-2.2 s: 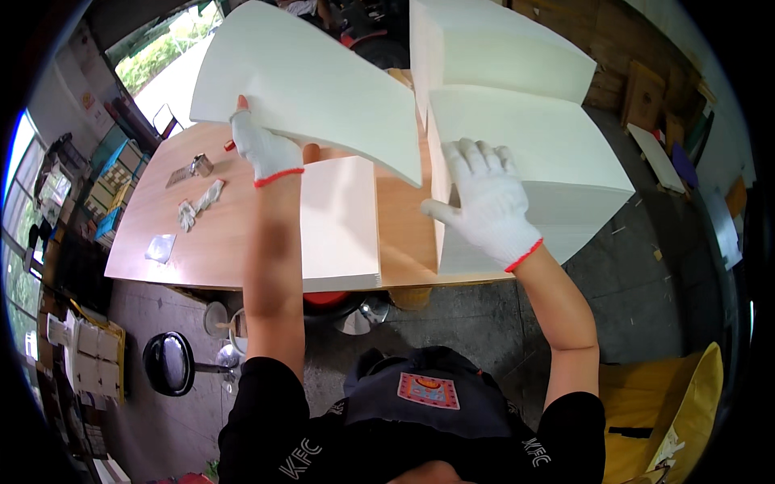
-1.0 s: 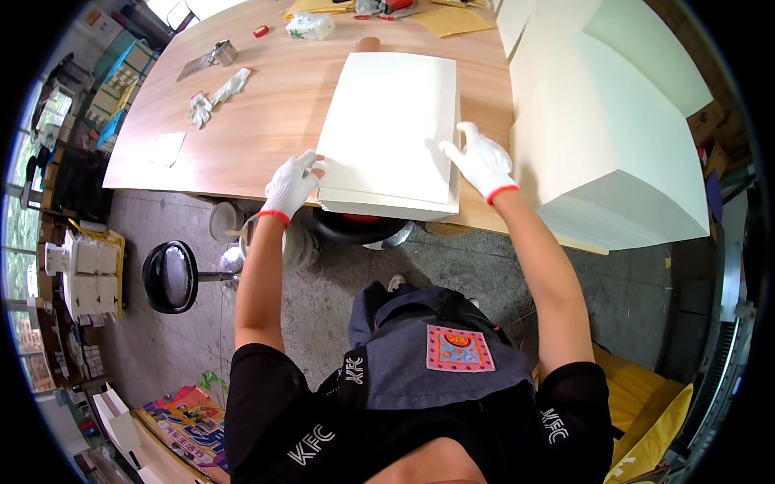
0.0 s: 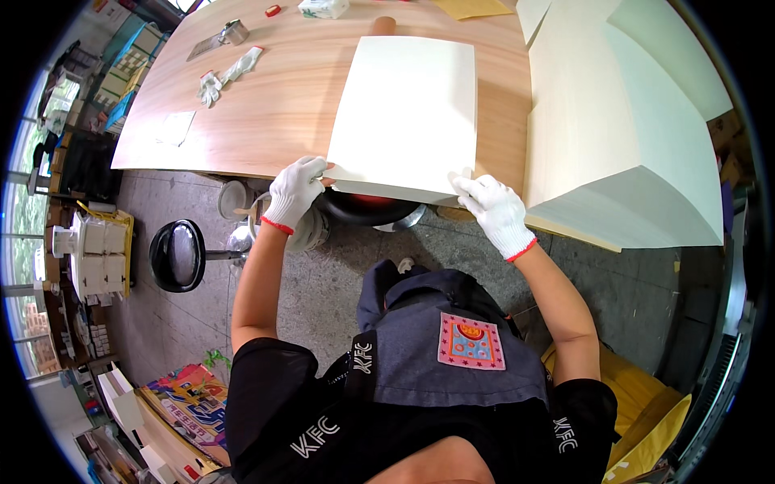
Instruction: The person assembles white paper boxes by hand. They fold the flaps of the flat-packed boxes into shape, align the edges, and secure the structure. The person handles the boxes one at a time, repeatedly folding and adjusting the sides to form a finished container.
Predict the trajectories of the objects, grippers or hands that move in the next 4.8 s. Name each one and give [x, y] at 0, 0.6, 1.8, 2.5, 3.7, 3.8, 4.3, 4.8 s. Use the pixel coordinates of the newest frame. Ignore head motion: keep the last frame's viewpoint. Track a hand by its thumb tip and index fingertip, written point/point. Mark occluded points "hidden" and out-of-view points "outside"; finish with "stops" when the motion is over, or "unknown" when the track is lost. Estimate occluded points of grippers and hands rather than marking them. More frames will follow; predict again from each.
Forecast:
batch of white paper sheets: [407, 110] [409, 108] [540, 104] stops
batch of white paper sheets: [630, 119] [630, 119] [618, 74] [624, 76] stops
left hand: [331, 181]/[326, 170] [326, 184]/[326, 170] [699, 174]/[700, 171] [706, 204]/[709, 189] [712, 199]/[717, 190] [708, 199]/[712, 189] stops
right hand: [464, 199]/[454, 178] [463, 202]/[458, 193] [719, 204]/[719, 207] [730, 209]/[712, 207] stops

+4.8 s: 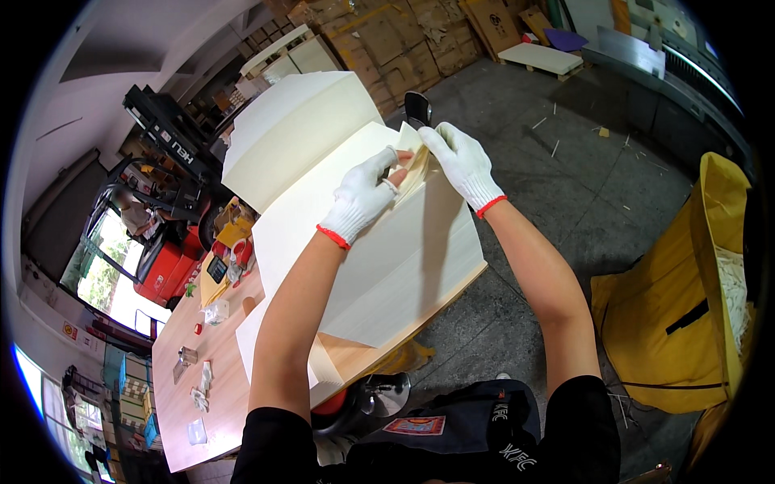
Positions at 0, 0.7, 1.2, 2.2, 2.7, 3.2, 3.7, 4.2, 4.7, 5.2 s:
batch of white paper sheets: [331, 194] [333, 193] [331, 196] [331, 195] [330, 194] [333, 192] [331, 193] [332, 193] [332, 192] [273, 199]
left hand: [403, 175]/[404, 160] [415, 184]/[406, 163] [393, 169]/[407, 157] [407, 175]/[408, 157] [412, 177]/[405, 163] [411, 175]/[406, 160] [412, 177]/[405, 161] [401, 170]/[406, 160] [408, 185]/[413, 160] [278, 150]/[274, 147]
right hand: [425, 131]/[438, 150] [426, 131]/[438, 147] [428, 152]/[446, 145] [427, 131]/[439, 151] [426, 132]/[439, 151] [427, 130]/[440, 150] [429, 130]/[440, 149] [428, 130]/[441, 151] [430, 130]/[441, 148] [309, 235]/[318, 199]

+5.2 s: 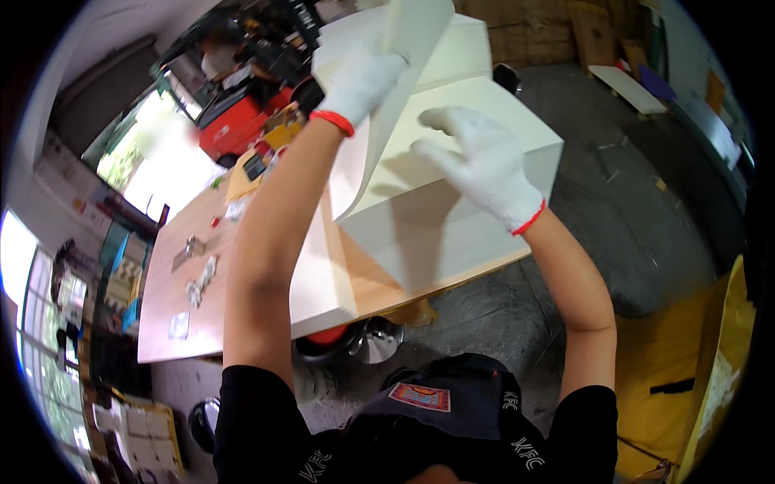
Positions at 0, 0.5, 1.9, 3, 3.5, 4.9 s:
batch of white paper sheets: [375, 103] [238, 150] [259, 214] [285, 273] stops
left hand: [403, 57]/[393, 55] [200, 175]/[198, 156] [230, 235]/[204, 216] [281, 335]/[276, 321] [277, 334]/[271, 325] [274, 337]/[273, 329]
right hand: [421, 148]/[436, 118] [352, 231]/[352, 183] [300, 221]/[292, 197] [356, 309]/[338, 283] [362, 306]/[342, 294] [363, 311]/[339, 297]

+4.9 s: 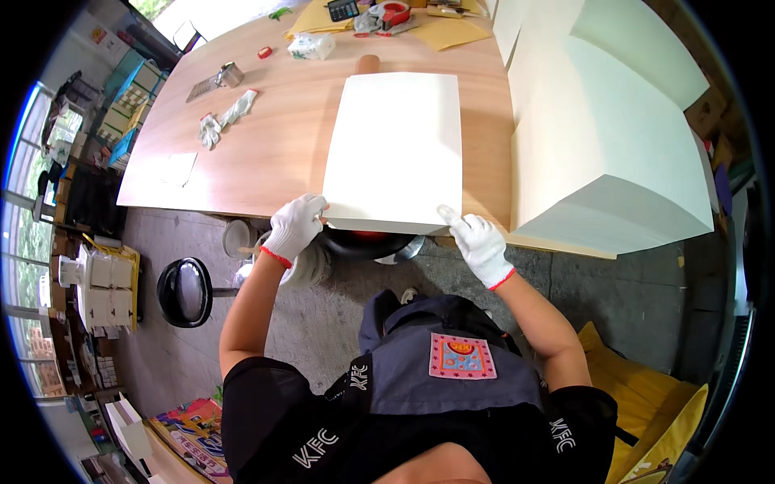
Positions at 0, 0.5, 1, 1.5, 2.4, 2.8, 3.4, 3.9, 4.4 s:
batch of white paper sheets: [397, 148] [448, 130] stops
batch of white paper sheets: [605, 127] [605, 127] [605, 127] [605, 93] stops
left hand: [320, 219]/[322, 209] [345, 187]/[343, 171] [669, 172]/[679, 166] [686, 180]/[690, 183] [694, 189]/[699, 175] [687, 198]/[688, 178] [685, 197]/[687, 182] [696, 188]/[698, 179] [689, 195]/[693, 180]
right hand: [455, 231]/[442, 207] [539, 254]/[551, 226] [705, 205]/[698, 213] [715, 186]/[698, 193] [718, 193]/[700, 201] stops

